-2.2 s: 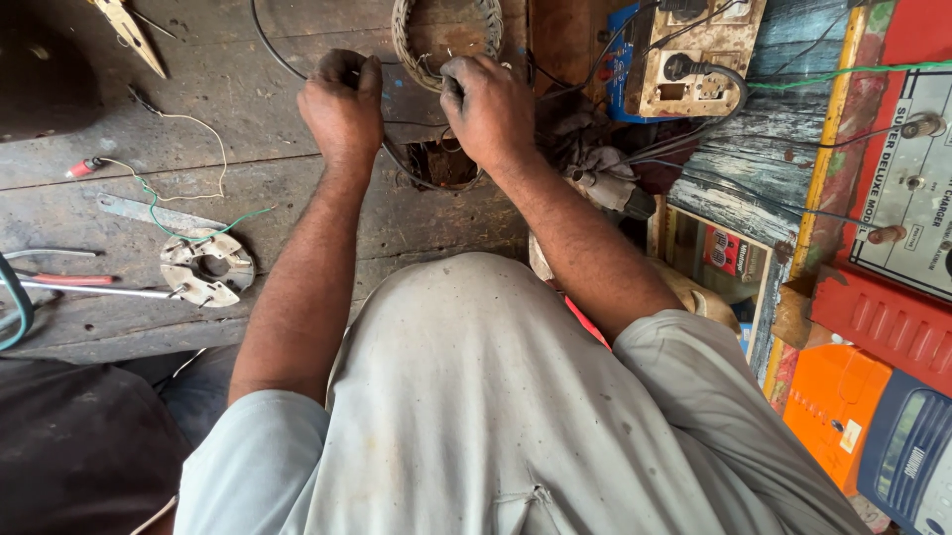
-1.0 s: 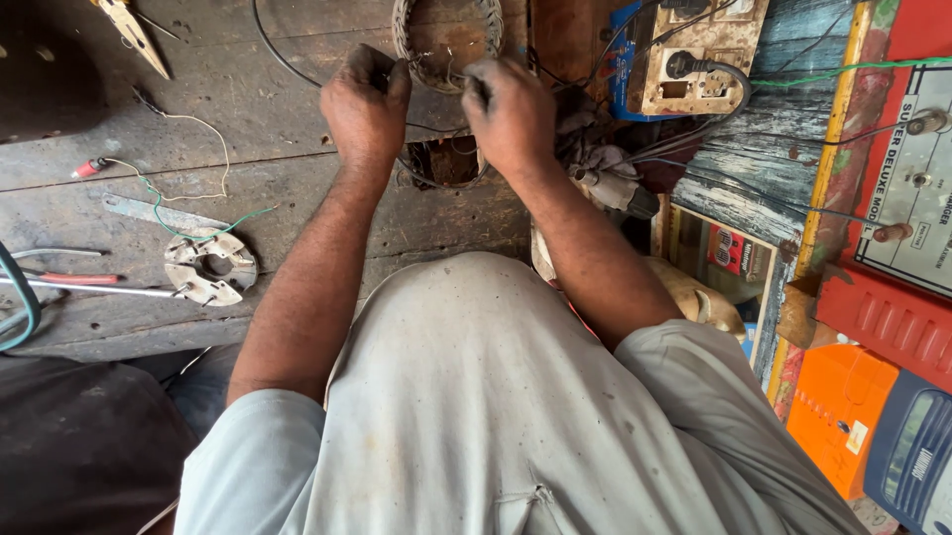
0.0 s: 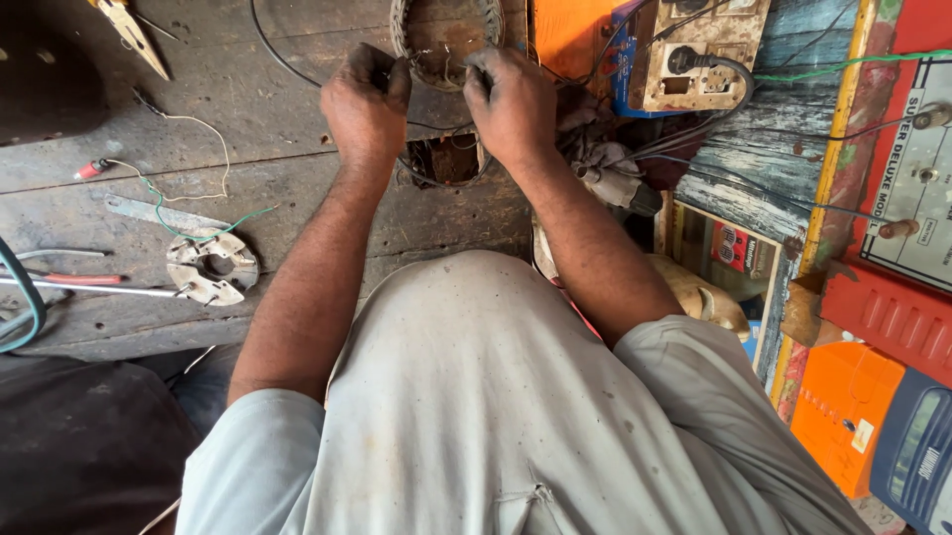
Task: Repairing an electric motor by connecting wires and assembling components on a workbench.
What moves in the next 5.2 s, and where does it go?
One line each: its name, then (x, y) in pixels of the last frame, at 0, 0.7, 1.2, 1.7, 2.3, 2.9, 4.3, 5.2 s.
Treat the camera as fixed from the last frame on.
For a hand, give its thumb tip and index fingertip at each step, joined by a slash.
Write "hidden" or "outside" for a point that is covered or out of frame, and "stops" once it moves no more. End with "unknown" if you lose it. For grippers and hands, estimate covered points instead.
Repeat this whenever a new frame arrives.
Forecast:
black test lead with bare tip: (402, 58) (400, 56) (400, 55) (400, 58) (391, 98) (402, 100) (403, 93) (407, 90)
black test lead with blue-sleeved tip: (469, 65) (490, 61) (512, 55) stops
left hand: (398, 65)/(390, 74) (398, 62)/(389, 73) (399, 59)/(389, 71) (395, 62)/(388, 73) (385, 103)/(376, 116) (398, 102)/(388, 114) (398, 95)/(390, 106) (405, 96)/(397, 103)
right hand: (471, 71)/(473, 63) (493, 67)/(495, 55) (517, 68)/(515, 57) (532, 56)/(529, 49) (532, 53)/(530, 48) (528, 51)/(526, 43) stops

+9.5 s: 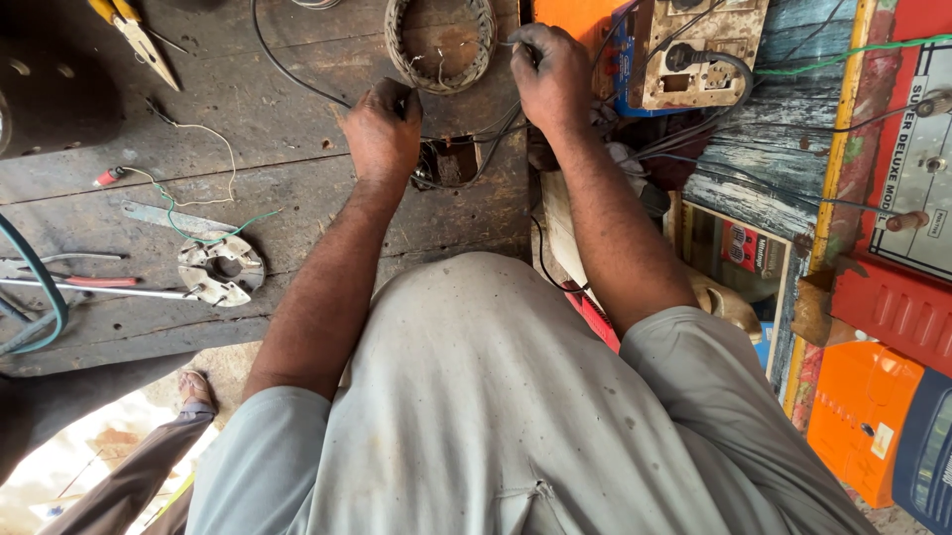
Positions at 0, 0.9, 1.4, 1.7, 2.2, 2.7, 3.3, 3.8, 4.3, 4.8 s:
black test lead with blue-sleeved tip: (510, 45) (510, 49) (508, 50) (509, 51) (510, 50) (511, 49) (479, 54) (476, 54) (460, 55) (462, 51)
right hand: (518, 47)/(517, 37) (516, 51)/(516, 42) (515, 52)/(515, 42) (516, 52)/(515, 43) (518, 53)/(517, 42) (517, 52)/(516, 42) (480, 58)/(482, 48) (478, 58)/(479, 47) (466, 63)/(465, 52) (466, 57)/(463, 44)

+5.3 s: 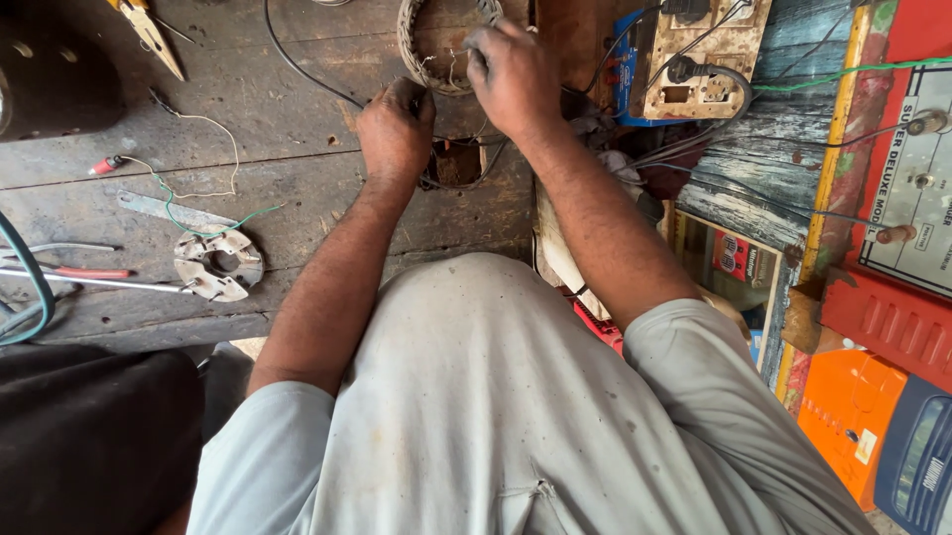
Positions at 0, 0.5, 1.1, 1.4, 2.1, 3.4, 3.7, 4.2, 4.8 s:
black test lead with blue-sleeved tip: (469, 51) (440, 56) (440, 57) (439, 59) (440, 56) (466, 52) (493, 37) (492, 45) (489, 47)
right hand: (473, 55)/(472, 41) (446, 69)/(447, 55) (448, 74)/(451, 61) (448, 74)/(449, 59) (447, 72)/(449, 55) (474, 57)/(474, 46) (499, 42)/(494, 36) (496, 49)/(496, 41) (493, 51)/(493, 40)

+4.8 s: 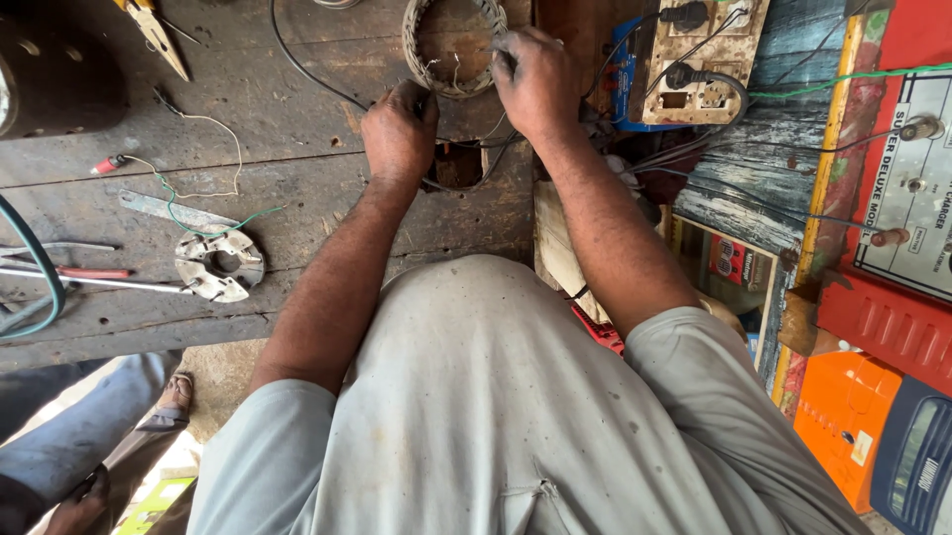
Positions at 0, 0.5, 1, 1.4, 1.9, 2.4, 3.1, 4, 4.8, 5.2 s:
black test lead with bare tip: (430, 94) (432, 92) (432, 91) (432, 94) (432, 94) (430, 94) (433, 92) (434, 90) (432, 126) (456, 135)
black test lead with blue-sleeved tip: (494, 52) (531, 52) (525, 54) (525, 55) (525, 55) (524, 53) (495, 60) (450, 61) (487, 121) (464, 145)
left hand: (431, 100)/(424, 99) (431, 100)/(423, 99) (431, 100)/(424, 102) (431, 100)/(424, 103) (430, 100)/(425, 103) (430, 99)/(424, 101) (432, 97)/(424, 98) (432, 98)/(425, 96) (434, 125)/(439, 128) (466, 144)/(469, 129)
right hand: (498, 57)/(498, 45) (536, 56)/(536, 46) (532, 57)/(533, 49) (531, 58)/(534, 49) (531, 56)/(533, 49) (528, 59)/(529, 47) (497, 63)/(498, 51) (456, 73)/(458, 58) (487, 127)/(490, 110) (472, 150)/(471, 139)

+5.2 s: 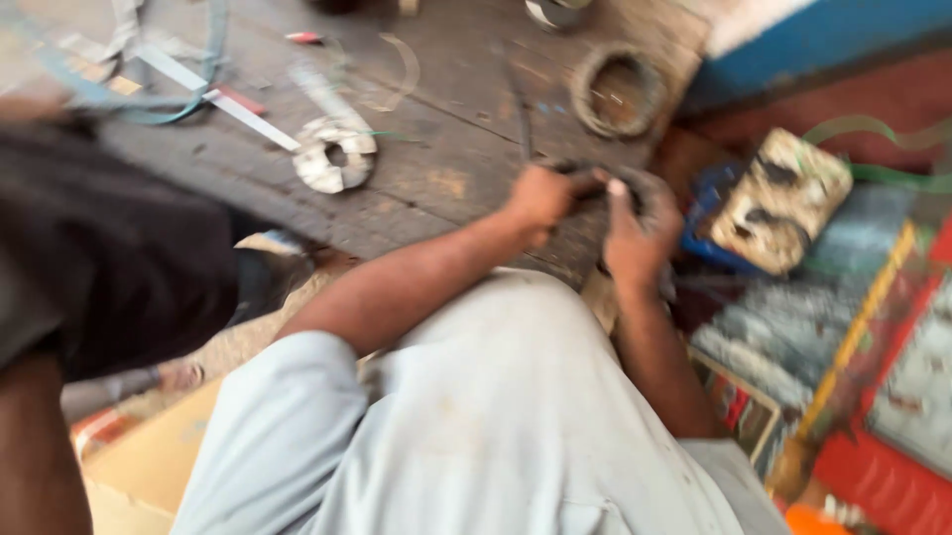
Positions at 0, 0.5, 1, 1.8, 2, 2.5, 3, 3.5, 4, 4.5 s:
ring-shaped motor stator coil: (617, 92) (617, 92) (617, 92) (617, 92) (617, 92) (617, 92) (617, 92) (599, 132) (464, 135) (389, 101)
black test lead with bare tip: (592, 174) (579, 188) (588, 190) (607, 169) (599, 162) (594, 172) (577, 213) (551, 230) (523, 240) (520, 235)
black test lead with blue-sleeved tip: (613, 178) (586, 196) (605, 200) (619, 171) (610, 166) (608, 181) (592, 214) (563, 229) (533, 240) (529, 238)
left hand: (599, 183)/(602, 175) (590, 193)/(591, 187) (597, 189)/(599, 187) (614, 173)/(615, 175) (606, 173)/(609, 175) (598, 178)/(600, 179) (576, 210)/(578, 208) (552, 239)/(555, 236) (521, 255)/(529, 250) (514, 247)/(521, 244)
right hand: (618, 185)/(621, 176) (588, 199)/(591, 187) (608, 205)/(612, 194) (853, 209)/(875, 193) (833, 204)/(864, 176) (843, 192)/(867, 176) (683, 109)/(696, 94) (626, 130)/(634, 121) (488, 120)/(503, 102) (454, 69)/(455, 69)

